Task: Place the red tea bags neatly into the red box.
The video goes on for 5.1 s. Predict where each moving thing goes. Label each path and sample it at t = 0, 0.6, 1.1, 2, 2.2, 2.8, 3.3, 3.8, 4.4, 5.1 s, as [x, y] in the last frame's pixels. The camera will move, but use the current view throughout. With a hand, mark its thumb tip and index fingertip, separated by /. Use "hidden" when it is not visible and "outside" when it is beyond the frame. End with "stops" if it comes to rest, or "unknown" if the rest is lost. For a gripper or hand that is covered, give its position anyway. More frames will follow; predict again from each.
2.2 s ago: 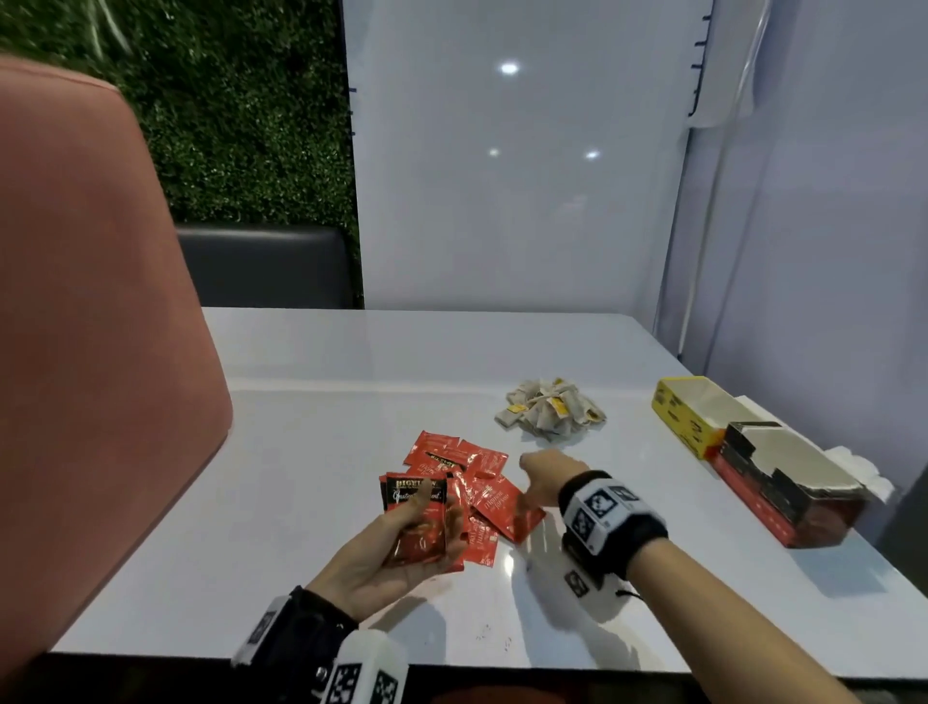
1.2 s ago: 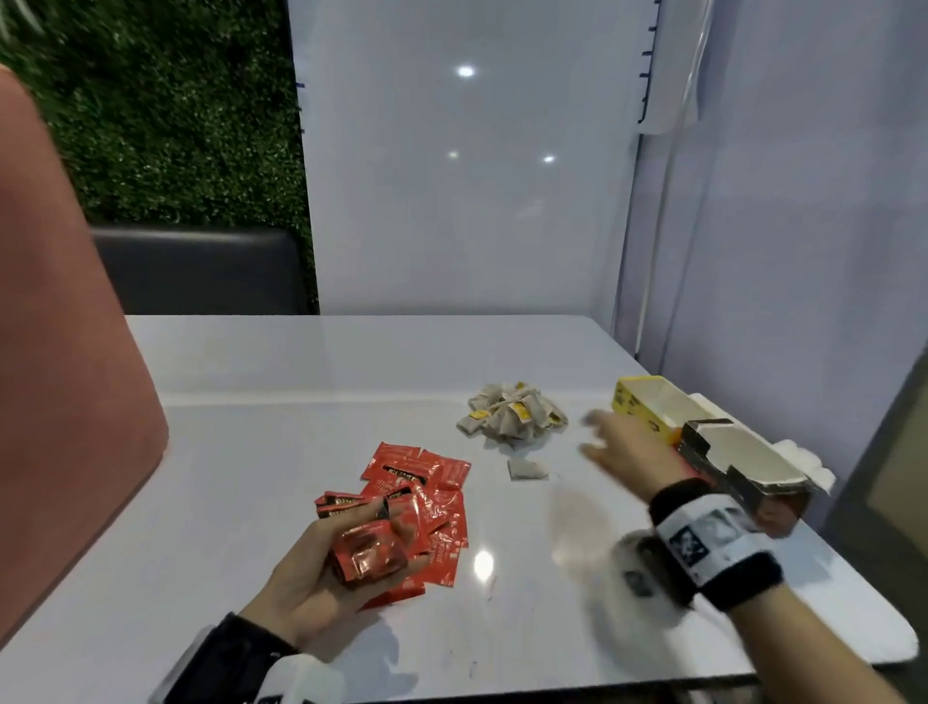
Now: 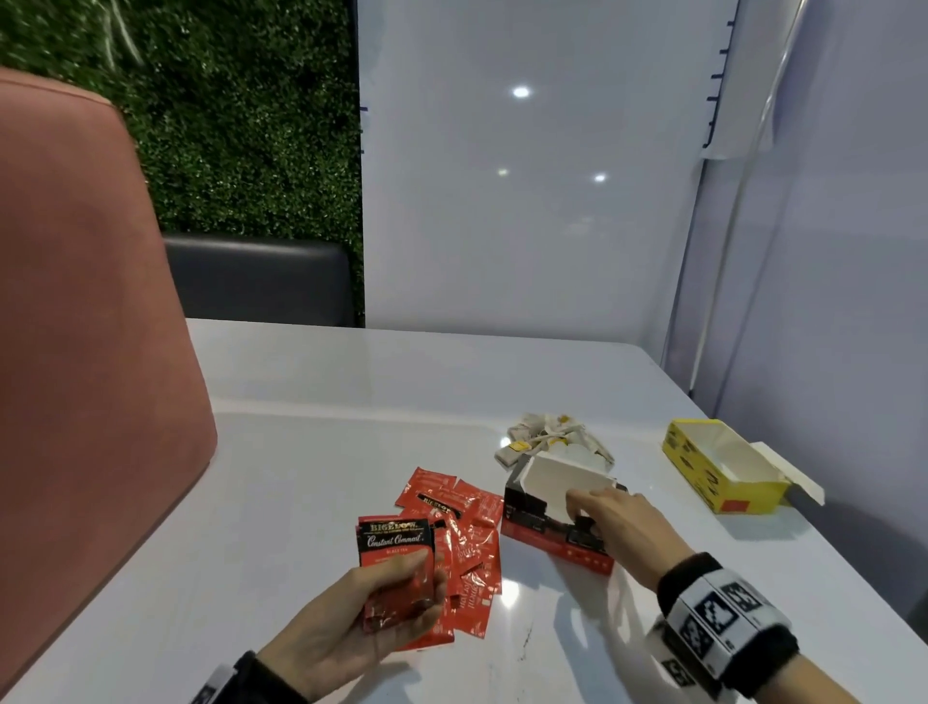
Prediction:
red and black tea box: [558, 515] [609, 563] [578, 541] [579, 542] [577, 537] [616, 555] stops
stack of red tea bags: [397, 569] [547, 526] [576, 503] hidden hidden hidden hidden hidden hidden hidden
stack of red tea bags: hidden hidden hidden hidden hidden [433, 553] [435, 532] [436, 484] [462, 519] [458, 522]
left hand: [435, 567]/[455, 569] [569, 571]/[584, 546] [531, 534]/[553, 445] [531, 552]/[548, 474] [535, 550]/[550, 472] [412, 546]/[398, 517] [427, 574]/[426, 507] [441, 490]/[432, 472] [425, 538]/[422, 510] [434, 523]/[408, 454]
right hand: [580, 511]/[572, 510] [571, 495]/[552, 446] [577, 487]/[548, 464] [549, 516]/[540, 500] [551, 512]/[544, 503] [473, 548]/[473, 526] [432, 556]/[455, 506] [448, 472]/[451, 460] [515, 494]/[520, 484] [518, 503]/[498, 504]

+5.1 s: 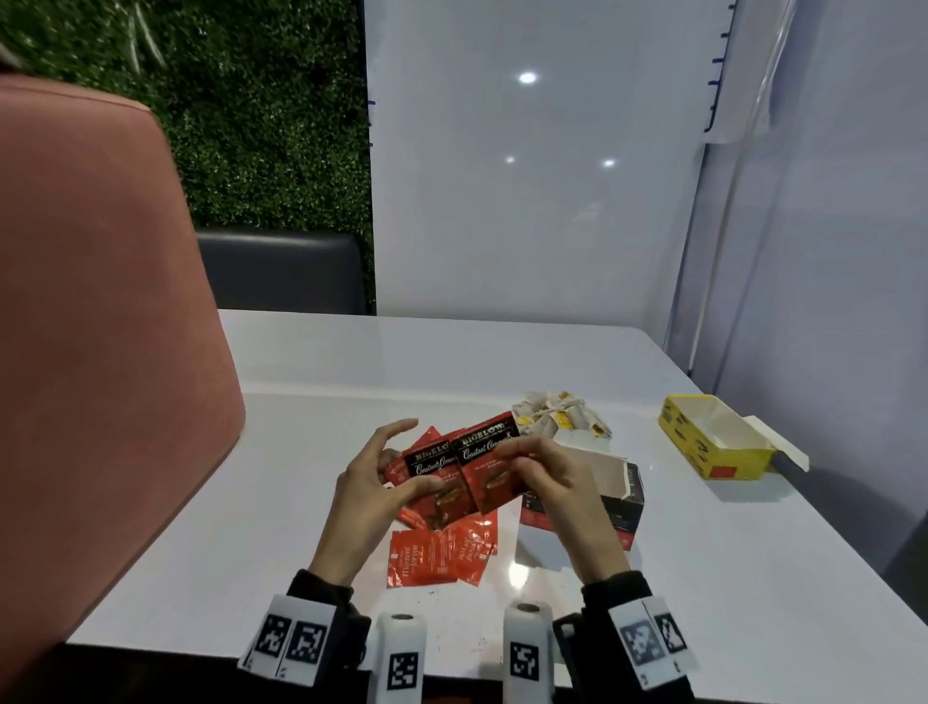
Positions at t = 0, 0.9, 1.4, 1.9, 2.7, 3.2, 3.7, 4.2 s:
red and black tea box: [605, 498] [605, 498] [605, 498] [605, 498] [605, 498] [584, 514] [577, 504] [595, 473]
stack of red tea bags: [464, 472] [474, 478] [479, 475] [402, 515] [498, 504] [576, 482] [564, 474] [556, 470]
left hand: [443, 473]/[419, 416] [416, 479]/[426, 481] [426, 500]/[456, 469] [426, 490]/[447, 502] [524, 530]/[518, 477] [546, 495]/[556, 436] [542, 494]/[547, 439] [480, 488]/[480, 444]
right hand: [516, 456]/[498, 456] [511, 488]/[496, 467] [482, 478]/[460, 472] [405, 509]/[423, 469] [517, 490]/[490, 467] [563, 472]/[554, 461] [580, 469]/[575, 454] [572, 449]/[559, 440]

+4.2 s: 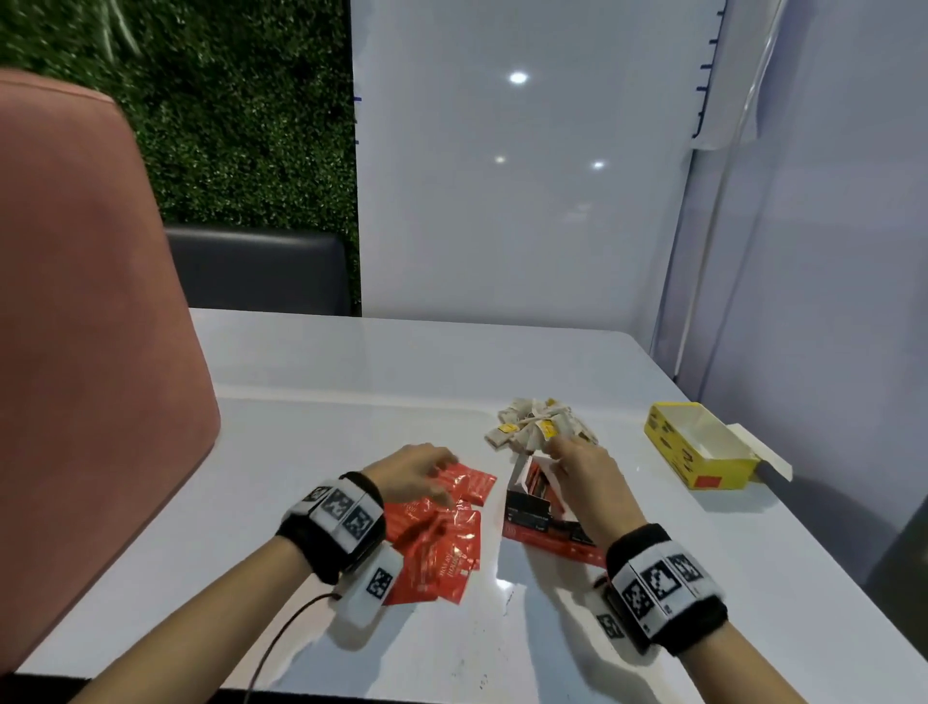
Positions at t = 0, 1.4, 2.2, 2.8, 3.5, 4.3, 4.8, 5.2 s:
stack of red tea bags: [423, 530] [456, 506] [443, 549] [459, 564] [463, 533] [450, 506] [437, 519] [421, 548]
left hand: [461, 501]/[463, 455] [402, 465]/[462, 507] [437, 511]/[462, 573] [454, 540]/[462, 579] [443, 515]/[460, 524] [395, 449]/[463, 471] [434, 508]/[443, 490] [427, 540]/[427, 499]
right hand: [556, 462]/[543, 452] [489, 509]/[499, 486] [484, 530]/[464, 522] [505, 538]/[491, 542] [502, 532]/[506, 478] [458, 517]/[464, 507] [464, 506]/[447, 507] [430, 560]/[459, 490]

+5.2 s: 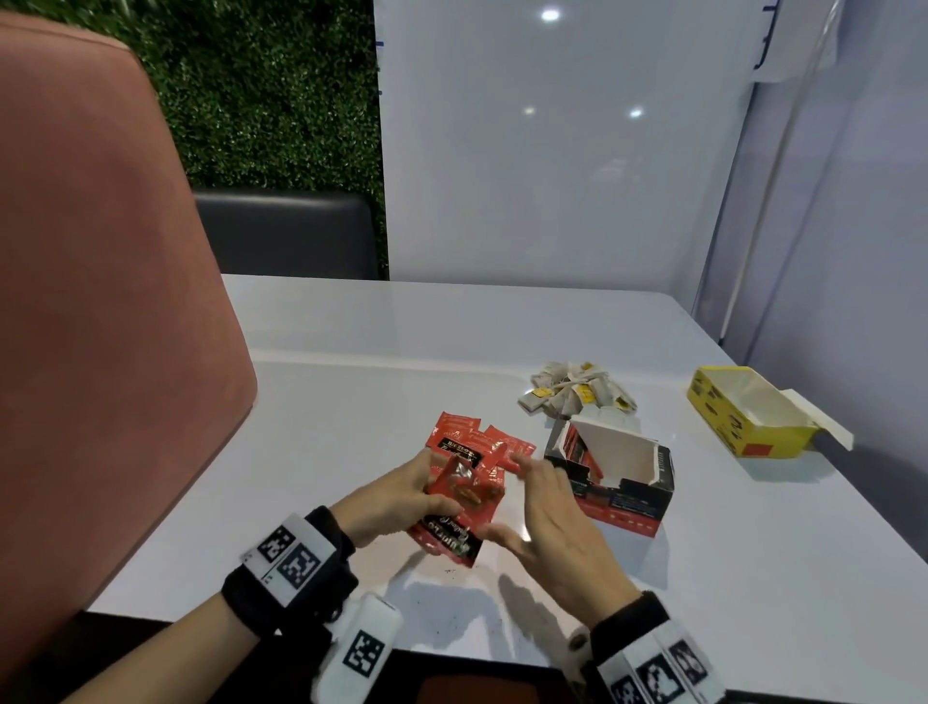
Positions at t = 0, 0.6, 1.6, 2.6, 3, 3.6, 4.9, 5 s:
stack of red tea bags: [458, 511] [468, 432] [492, 498] [578, 462] [586, 457] hidden hidden hidden
stack of red tea bags: hidden hidden hidden [458, 425] [458, 425] [454, 460] [472, 435] [461, 439]
left hand: [464, 503]/[463, 462] [534, 487]/[520, 408] [531, 519]/[550, 523] [559, 476]/[574, 422] [558, 479]/[569, 398] [454, 470]/[434, 431] [394, 438]/[412, 430] [416, 435]/[439, 431]
right hand: [469, 524]/[497, 454] [494, 443]/[482, 430] [490, 532]/[461, 447] [593, 470]/[576, 459] [593, 440]/[565, 432] [492, 421]/[498, 409] [496, 419]/[510, 412] [487, 423]/[503, 415]

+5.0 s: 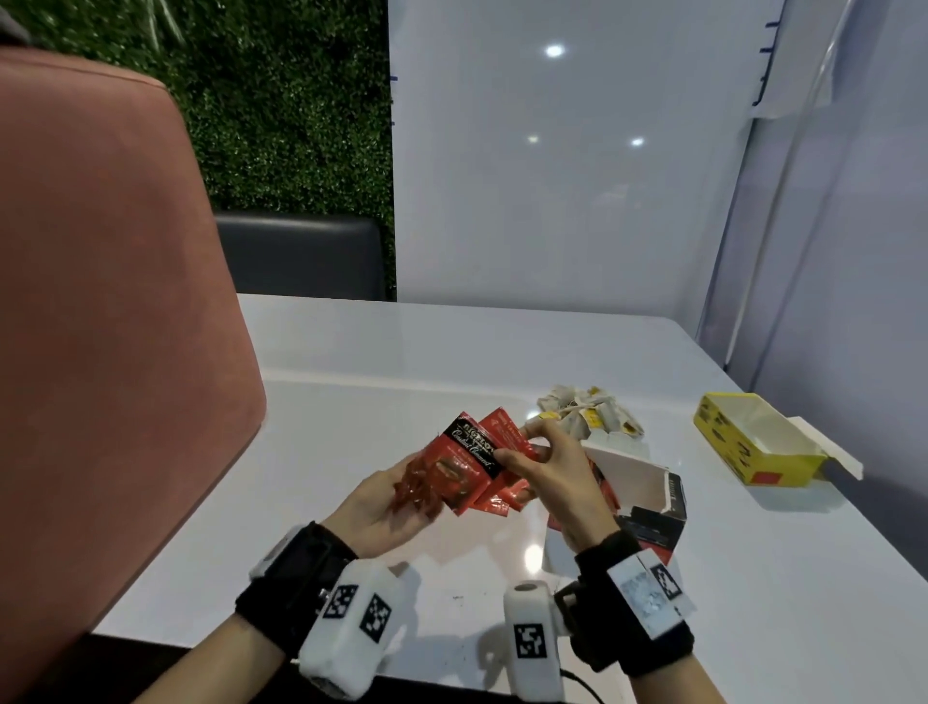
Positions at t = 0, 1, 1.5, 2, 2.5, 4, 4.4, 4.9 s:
red and black tea box: [638, 504] [638, 504] [638, 504] [638, 504] [621, 512] [633, 524] [631, 520] [642, 509]
stack of red tea bags: [471, 463] [446, 487] [466, 515] [493, 517] [621, 462] [608, 482] [599, 482] hidden
small bunch of red tea bags: hidden [518, 501] [518, 501] [518, 501] [518, 501] [518, 501] [518, 501] [479, 494]
left hand: [426, 458]/[448, 454] [444, 432]/[496, 467] [500, 532]/[510, 508] [502, 567]/[525, 543] [571, 508]/[575, 426] [575, 512]/[585, 452] [569, 510]/[581, 438] [447, 470]/[471, 436]
right hand: [498, 448]/[513, 440] [464, 514]/[446, 480] [462, 557]/[423, 464] [490, 529]/[464, 451] [637, 442]/[618, 434] [623, 483]/[593, 473] [618, 483]/[579, 457] [478, 473]/[482, 458]

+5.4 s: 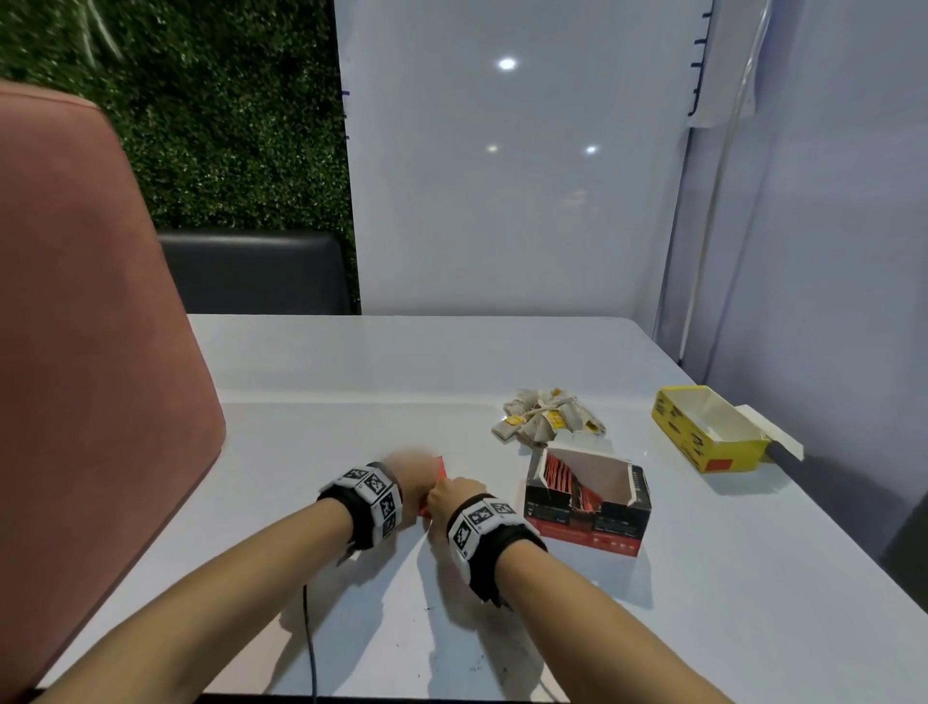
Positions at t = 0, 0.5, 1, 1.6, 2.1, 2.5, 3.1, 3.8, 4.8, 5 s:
red and black tea box: [587, 499] [587, 499] [587, 499] [587, 499] [587, 499] [587, 499] [587, 499] [586, 503] [556, 520] [533, 508]
red tea bag: [436, 470] [398, 501] [415, 518] [432, 504] [440, 528] [452, 520] [455, 517] hidden hidden hidden
small bunch of red tea bags: [431, 508] [417, 569] [494, 506] [475, 513] [511, 482] [507, 480] [465, 512] [600, 451] [536, 484] [526, 488]
left hand: [422, 502]/[425, 479] [403, 502]/[394, 488] [424, 510]/[420, 491] [455, 539]/[459, 503] [436, 539]/[455, 529] [447, 528]/[471, 519] [459, 527]/[483, 522] [554, 515]/[558, 429] [522, 523]/[515, 439] [500, 522]/[489, 447]
right hand: [439, 517]/[440, 511] [426, 583]/[431, 566] [500, 509]/[496, 472] [485, 516]/[486, 485] [520, 477]/[519, 463] [504, 492]/[513, 484] [461, 518]/[493, 512] [613, 456]/[587, 431] [564, 488]/[522, 485] [543, 470]/[515, 459]

